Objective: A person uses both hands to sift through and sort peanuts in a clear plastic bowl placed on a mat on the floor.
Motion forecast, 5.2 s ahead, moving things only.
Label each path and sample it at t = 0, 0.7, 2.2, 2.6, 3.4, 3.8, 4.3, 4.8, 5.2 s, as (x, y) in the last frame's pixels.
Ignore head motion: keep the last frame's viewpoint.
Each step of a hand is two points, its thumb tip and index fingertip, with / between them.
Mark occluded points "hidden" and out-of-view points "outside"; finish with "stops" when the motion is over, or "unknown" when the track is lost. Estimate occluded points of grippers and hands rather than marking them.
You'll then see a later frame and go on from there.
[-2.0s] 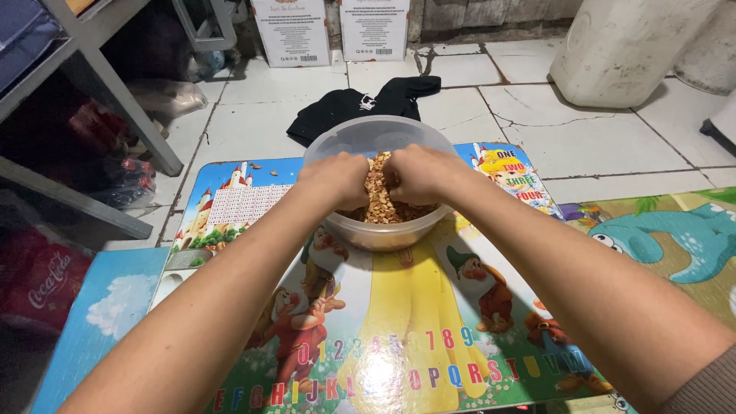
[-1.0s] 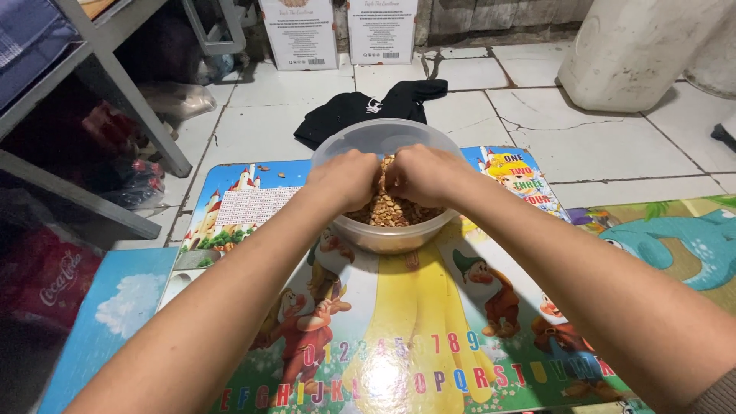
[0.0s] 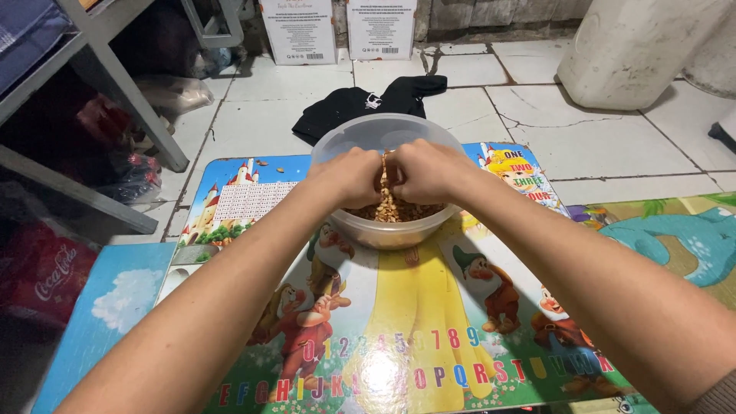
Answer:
left hand: (381, 198)/(370, 187) (367, 182)/(373, 183) (372, 182)/(374, 183) (385, 206)/(378, 200) (386, 188)/(379, 191) (381, 199)/(377, 197) (379, 180)/(377, 180) (375, 187)/(378, 189) (378, 177)/(379, 182)
right hand: (394, 192)/(393, 183) (399, 197)/(395, 190) (410, 204)/(411, 196) (411, 186)/(409, 182) (397, 204)/(402, 200) (412, 189)/(402, 183) (407, 192)/(400, 182) (414, 186)/(404, 176) (412, 182)/(397, 170)

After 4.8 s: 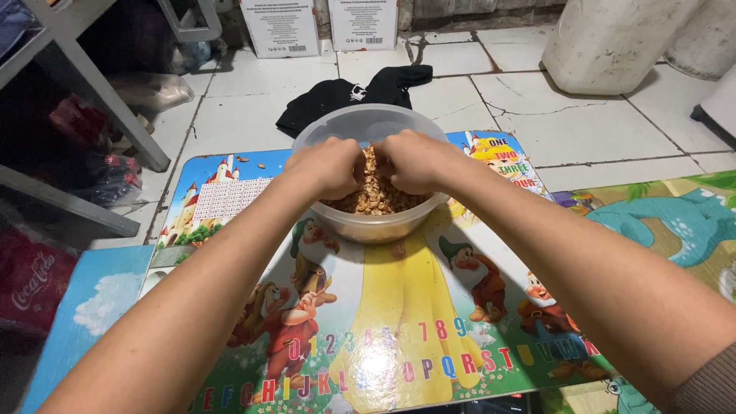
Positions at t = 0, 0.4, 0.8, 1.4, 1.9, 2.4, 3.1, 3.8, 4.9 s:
left hand: (356, 180)/(359, 182) (358, 169)/(360, 174) (360, 164)/(355, 168) (344, 172)/(349, 174) (346, 171)/(363, 168) (354, 171)/(364, 172) (357, 165)/(348, 181) (351, 186)/(355, 185) (351, 172)/(352, 170)
right hand: (396, 178)/(386, 168) (393, 173)/(377, 162) (382, 174)/(376, 173) (398, 179)/(389, 172) (394, 181)/(389, 171) (384, 182)/(388, 172) (382, 183)/(390, 180) (394, 187)/(397, 183) (394, 178)/(388, 170)

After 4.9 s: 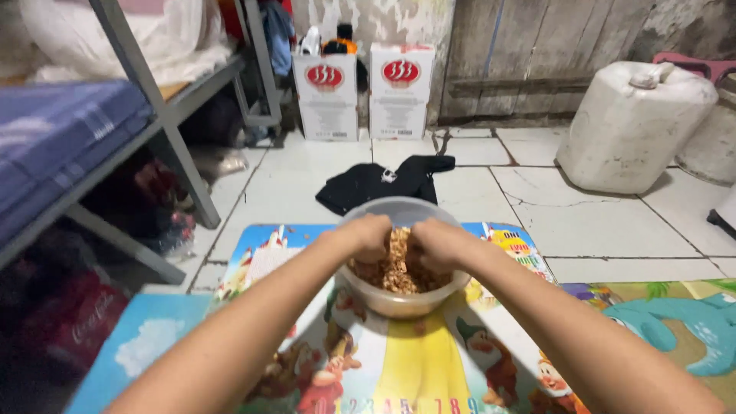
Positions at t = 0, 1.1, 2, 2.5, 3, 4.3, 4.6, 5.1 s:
left hand: (384, 255)/(386, 253) (393, 270)/(391, 269) (391, 256)/(392, 259) (387, 255)/(386, 261) (390, 257)/(386, 260) (389, 246)/(388, 249) (391, 243)/(393, 245) (381, 246)/(391, 250)
right hand: (421, 264)/(416, 256) (407, 278)/(412, 271) (407, 264)/(415, 263) (406, 263)/(412, 262) (404, 263)/(411, 259) (403, 254)/(407, 256) (399, 257)/(408, 255) (403, 254)/(401, 253)

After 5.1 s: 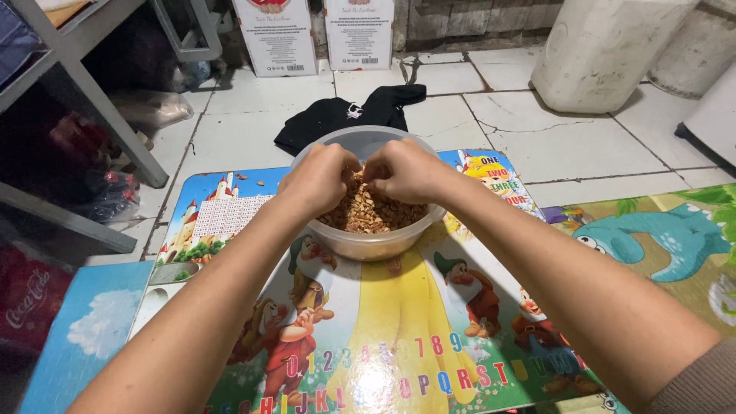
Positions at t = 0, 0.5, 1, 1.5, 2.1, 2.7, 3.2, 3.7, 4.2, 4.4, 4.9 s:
left hand: (341, 176)/(353, 180) (353, 170)/(358, 172) (360, 184)/(361, 183) (360, 184)/(363, 184) (369, 172)/(360, 187) (363, 165)/(357, 177) (360, 165)/(361, 178) (359, 165)/(365, 180) (362, 167)/(367, 182) (364, 174)/(366, 187) (363, 171)/(363, 181)
right hand: (368, 183)/(366, 182) (370, 182)/(368, 179) (370, 174)/(376, 179) (367, 176)/(381, 185) (370, 178)/(373, 177) (365, 175)/(370, 175) (365, 170)/(376, 184) (364, 171)/(383, 188) (363, 173)/(384, 189) (365, 172)/(380, 189) (365, 169)/(372, 185)

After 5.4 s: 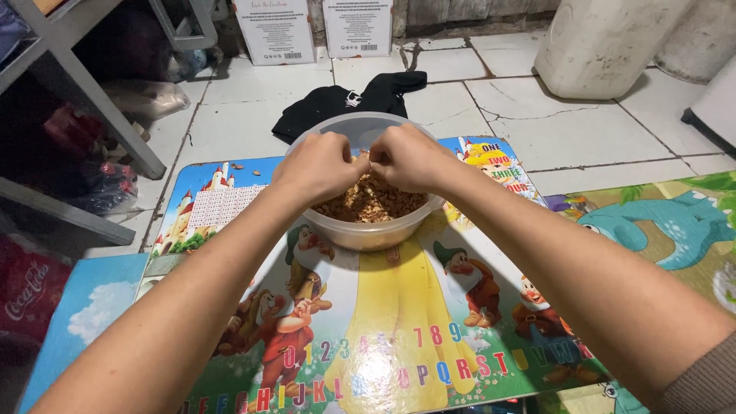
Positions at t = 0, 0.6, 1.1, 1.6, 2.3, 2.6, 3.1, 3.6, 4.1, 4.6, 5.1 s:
left hand: (365, 159)/(346, 173) (356, 156)/(359, 165) (353, 151)/(364, 166) (351, 146)/(363, 162) (360, 163)/(373, 164) (353, 180)/(344, 176) (341, 183)/(345, 184) (348, 180)/(349, 178) (349, 174)/(350, 174) (342, 173)/(353, 176) (343, 164)/(356, 165)
right hand: (373, 165)/(377, 173) (380, 165)/(369, 161) (360, 151)/(370, 168) (360, 140)/(373, 171) (365, 161)/(394, 180) (364, 159)/(393, 179) (372, 178)/(381, 174) (382, 182)/(380, 182) (378, 174)/(376, 175) (383, 173)/(376, 176) (373, 165)/(373, 164)

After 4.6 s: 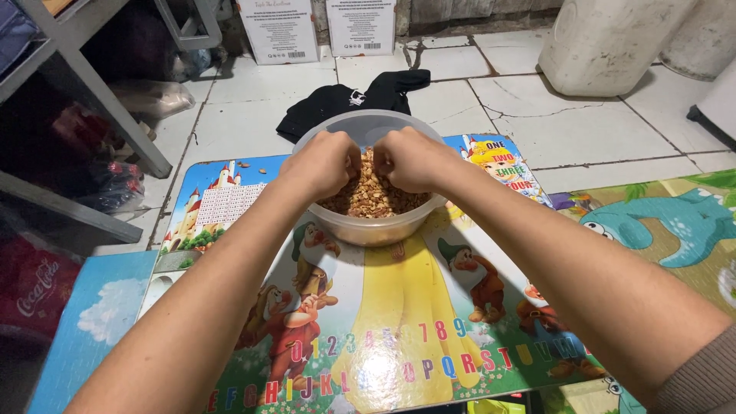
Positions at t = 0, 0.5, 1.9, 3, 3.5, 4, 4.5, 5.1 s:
left hand: (347, 171)/(358, 174) (347, 162)/(360, 163) (337, 165)/(338, 170) (343, 171)/(345, 174) (339, 167)/(341, 166) (341, 172)/(341, 171) (351, 161)/(352, 165) (353, 151)/(340, 155)
right hand: (387, 171)/(381, 173) (377, 163)/(377, 161) (392, 168)/(391, 163) (385, 165)/(383, 157) (377, 167)/(376, 160) (383, 164)/(382, 161) (380, 161)/(379, 159) (377, 123)/(385, 134)

